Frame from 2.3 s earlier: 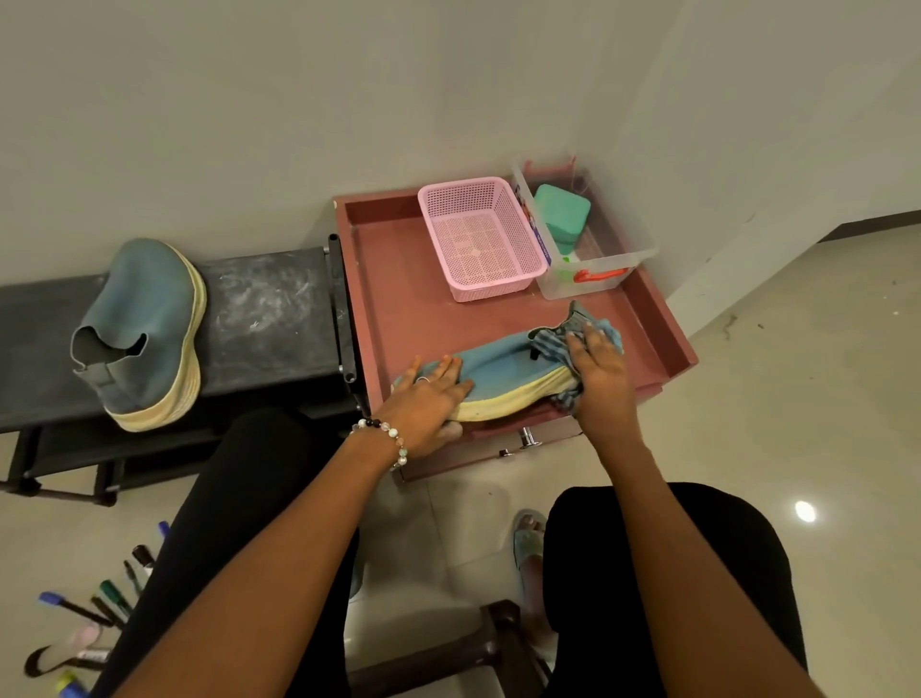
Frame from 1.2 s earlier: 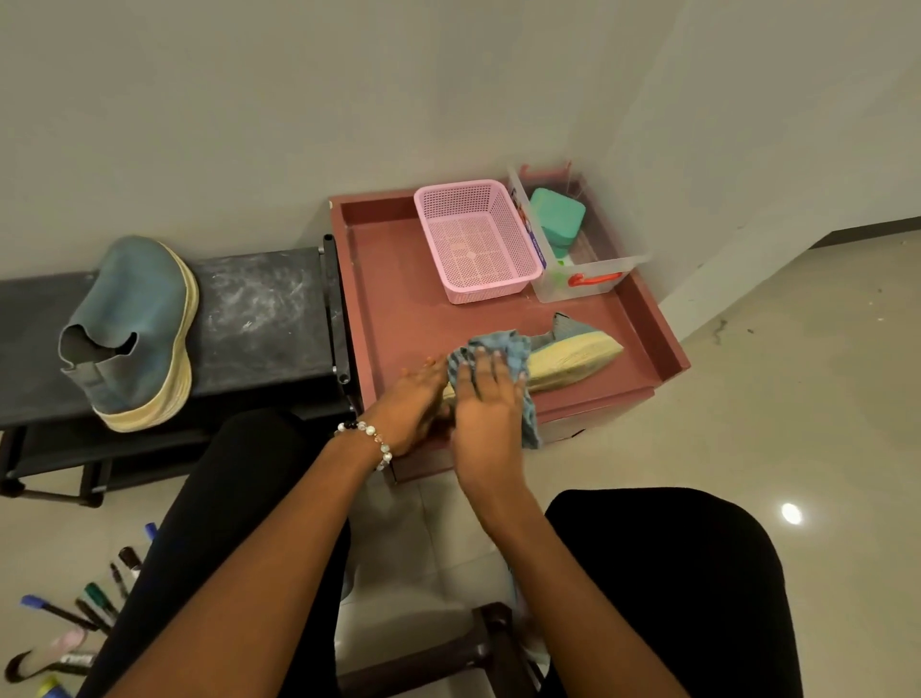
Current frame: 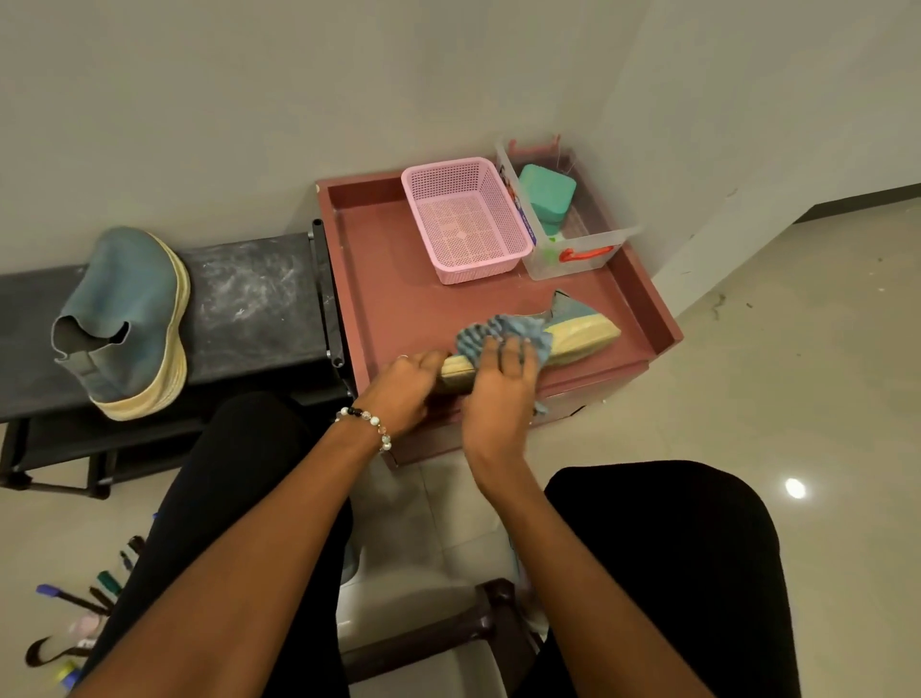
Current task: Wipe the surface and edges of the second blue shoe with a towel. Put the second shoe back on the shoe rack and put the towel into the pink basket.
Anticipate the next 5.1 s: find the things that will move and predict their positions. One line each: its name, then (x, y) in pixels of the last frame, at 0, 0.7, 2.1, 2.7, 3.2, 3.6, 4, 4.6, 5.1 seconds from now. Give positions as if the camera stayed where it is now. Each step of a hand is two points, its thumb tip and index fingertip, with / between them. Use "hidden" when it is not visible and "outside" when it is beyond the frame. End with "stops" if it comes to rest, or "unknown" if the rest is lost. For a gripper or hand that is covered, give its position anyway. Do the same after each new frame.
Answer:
blue slip-on shoe: (540, 345) (488, 370) (476, 372) (438, 376) (268, 345) outside outside (28, 342) (28, 342)
blue checked towel: (504, 341) (583, 363) (562, 325) stops
left hand: (413, 393)/(439, 352) (424, 385)/(433, 346) (471, 376)/(472, 362) (493, 407)/(423, 402) (247, 407)/(222, 391) outside outside outside (329, 328)/(349, 325)
right hand: (486, 386)/(492, 348) (548, 397)/(580, 356) (506, 384)/(522, 364) (496, 390)/(519, 414) (327, 395)/(333, 447) outside outside (27, 354)/(3, 347) (455, 348)/(435, 339)

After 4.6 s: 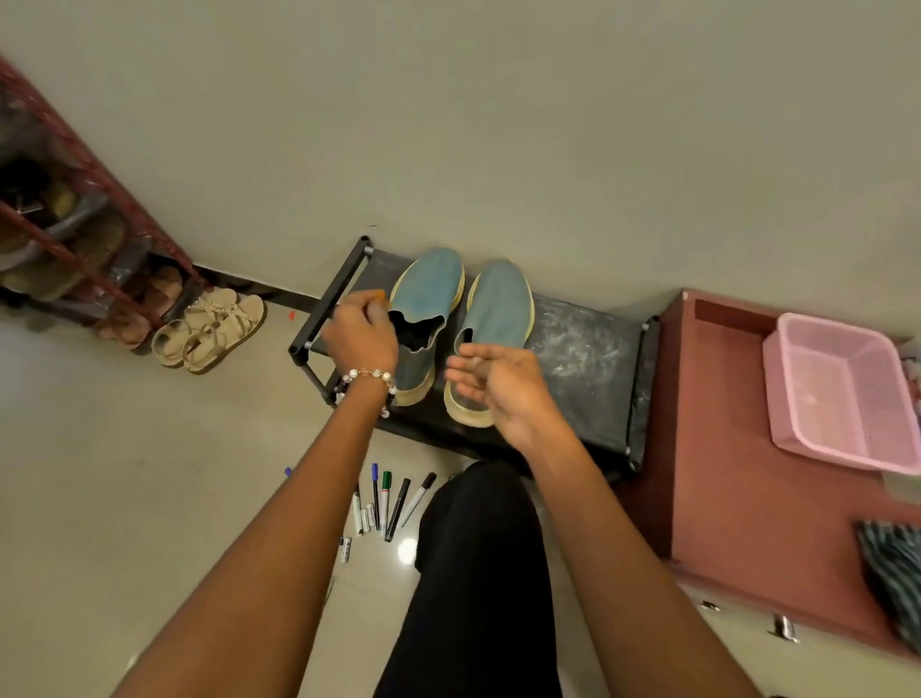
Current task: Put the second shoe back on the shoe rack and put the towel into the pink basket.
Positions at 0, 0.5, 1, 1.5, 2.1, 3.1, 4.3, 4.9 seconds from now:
blue checked towel: (892, 573) (892, 573) (887, 560) (877, 537) (873, 576) (873, 530) (879, 568) (834, 585)
left hand: (368, 303)/(382, 296) (729, 481)/(754, 491) (798, 546)/(799, 541) (898, 532)/(875, 558) outside outside outside outside/(827, 499)
right hand: (477, 369)/(461, 354) (879, 589)/(863, 569) outside outside outside outside outside outside

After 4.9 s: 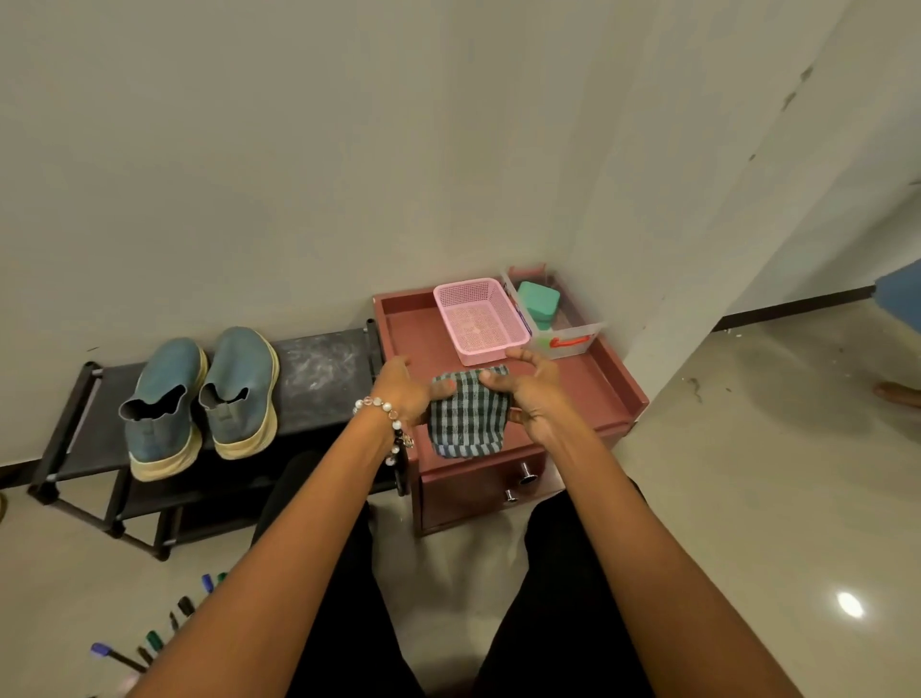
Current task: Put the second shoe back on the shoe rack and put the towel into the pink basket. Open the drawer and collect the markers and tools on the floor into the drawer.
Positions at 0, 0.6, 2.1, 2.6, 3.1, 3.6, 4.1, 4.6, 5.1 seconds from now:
blue checked towel: (469, 412) (455, 397) (467, 307) stops
left hand: (470, 384)/(420, 363) (445, 393)/(431, 364) (437, 320)/(440, 312) (473, 422)/(483, 419) (470, 499)/(483, 468) (465, 518)/(482, 483) (464, 500)/(476, 456) (469, 428)/(477, 413) (484, 505)/(486, 488)
right hand: (475, 380)/(497, 357) (460, 388)/(455, 360) (487, 292)/(485, 284) (541, 436)/(534, 437) (529, 505)/(523, 470) (541, 492)/(525, 486) (540, 452)/(538, 462) (536, 478)/(522, 452) (547, 477)/(539, 477)

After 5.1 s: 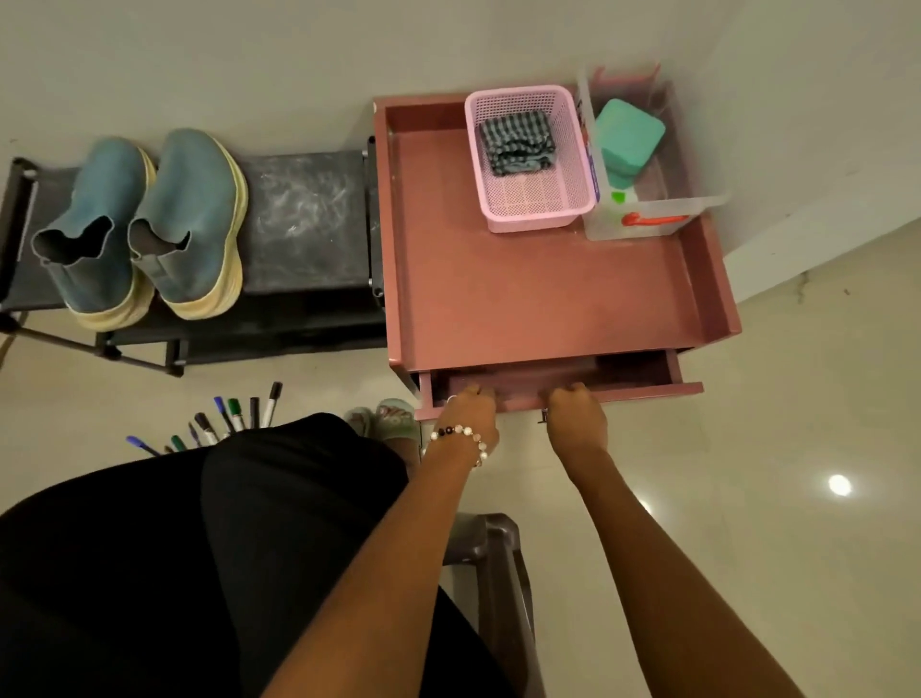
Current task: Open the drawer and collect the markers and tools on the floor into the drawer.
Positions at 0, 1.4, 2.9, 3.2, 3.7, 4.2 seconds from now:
reddish cabinet drawer: (550, 386) (560, 431) stops
white marker with black cap and red band: (271, 404) (271, 404) (209, 464) (214, 448) (199, 469) (189, 455)
all-black marker: (255, 413) hidden (241, 428) (229, 430) (196, 477) (179, 460)
white marker with green cap: (237, 416) (237, 416) (237, 416) (237, 416) (239, 426) (180, 465)
left hand: (477, 424)/(486, 399) (76, 439)/(97, 417) (180, 457)/(196, 458) (183, 435)/(199, 446) (179, 453)/(186, 458) (170, 440)/(180, 447)
right hand: (564, 403)/(554, 397) (174, 352)/(170, 359) (236, 431)/(252, 434) (228, 429)/(238, 435) (230, 433)/(246, 422) (183, 441)/(193, 452)

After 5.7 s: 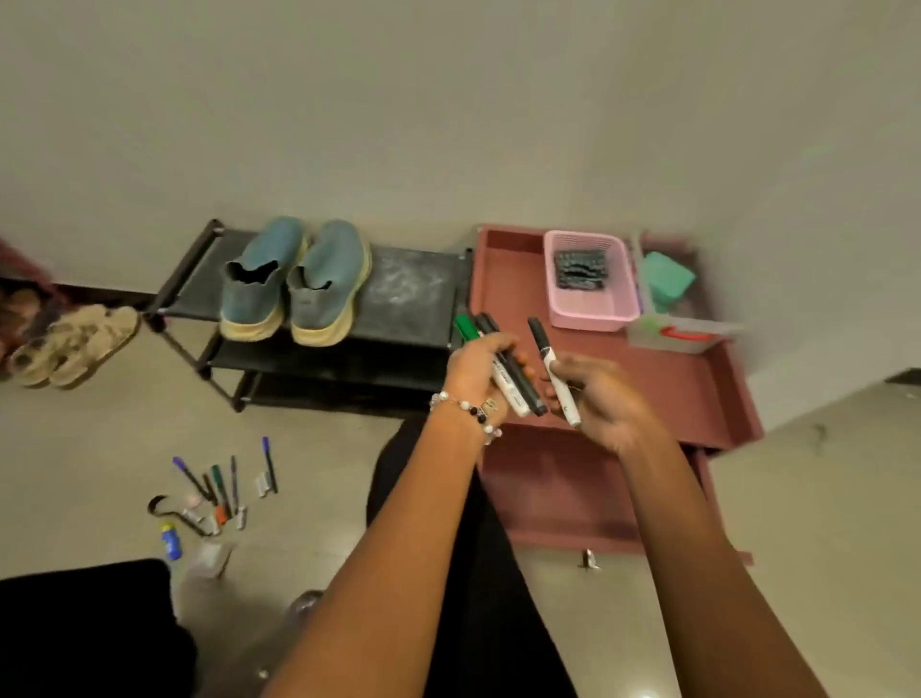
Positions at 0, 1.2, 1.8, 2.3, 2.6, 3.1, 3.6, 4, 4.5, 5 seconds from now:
white marker with black cap and red band: (501, 371) (583, 491) (573, 489) (584, 491) (591, 493) (628, 490) (646, 499) stops
all-black marker: (514, 366) (597, 505) (632, 495) (654, 492) stops
white marker with green cap: (492, 366) (591, 485) (576, 480) (592, 485) (589, 481) (581, 474) (578, 475) (585, 478) (631, 479) (642, 490)
white marker with black cap: (554, 371) (666, 495) stops
left hand: (515, 342)/(518, 350) (609, 486)/(605, 482) (590, 478)/(585, 472) (604, 484)/(598, 480) (604, 478)/(597, 477) (583, 471)/(586, 478) (582, 483)/(579, 469) (590, 484)/(581, 473) (580, 481)/(585, 481) (582, 487)/(589, 488)
right hand: (547, 369)/(539, 365) (637, 486)/(638, 483) (646, 495)/(649, 493) (669, 501)/(667, 496) (639, 495)/(639, 487) (633, 507)/(647, 507) (658, 512)/(665, 511) (612, 482)/(612, 479) (622, 487)/(635, 485) (643, 506)/(666, 508)

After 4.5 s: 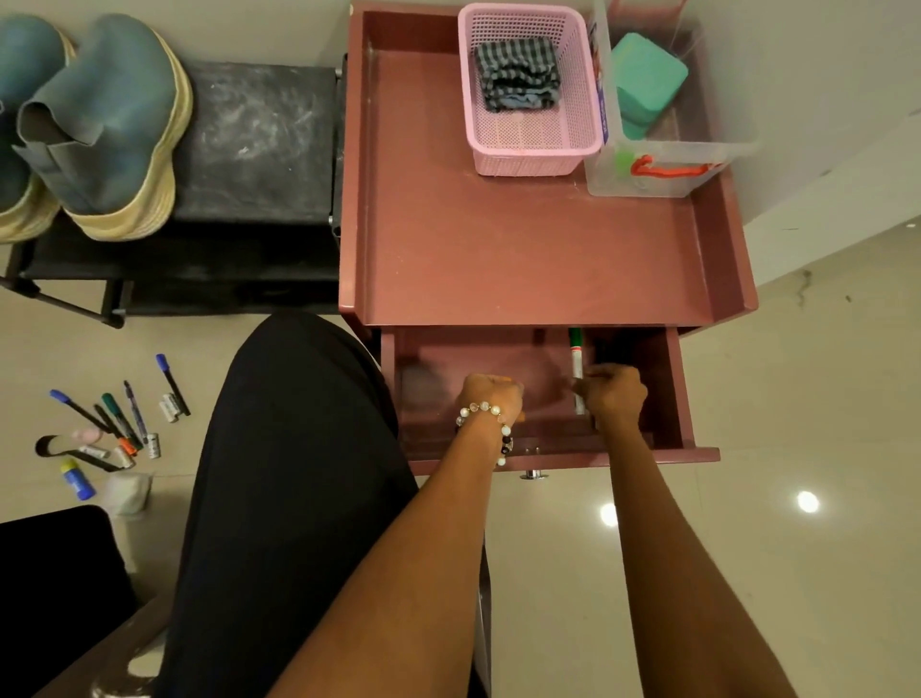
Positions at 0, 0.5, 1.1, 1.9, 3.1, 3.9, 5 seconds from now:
white marker with green cap: (578, 374) (594, 381) (585, 428) hidden hidden hidden hidden
black pen with blue cap: (173, 384) (173, 384) (173, 384) (173, 384) (86, 461) (109, 466) (81, 466)
slim blue-grey pen: (137, 412) (137, 412) (137, 412) (137, 412) (134, 410) (118, 467) hidden
teal-capped pen: (121, 420) (121, 420) (121, 420) (121, 420) (121, 420) (101, 423) (52, 467)
left hand: (513, 386)/(518, 389) (516, 393)/(522, 396) (419, 306)/(427, 297) (12, 468)/(21, 462) (37, 446)/(73, 443) (60, 455)/(76, 450) (53, 445)/(71, 454)
right hand: (569, 382)/(586, 376) (595, 397)/(621, 396) (490, 327)/(489, 347) (106, 413)/(121, 423) (117, 415)/(130, 417) (104, 428)/(116, 428) (107, 426)/(114, 429)

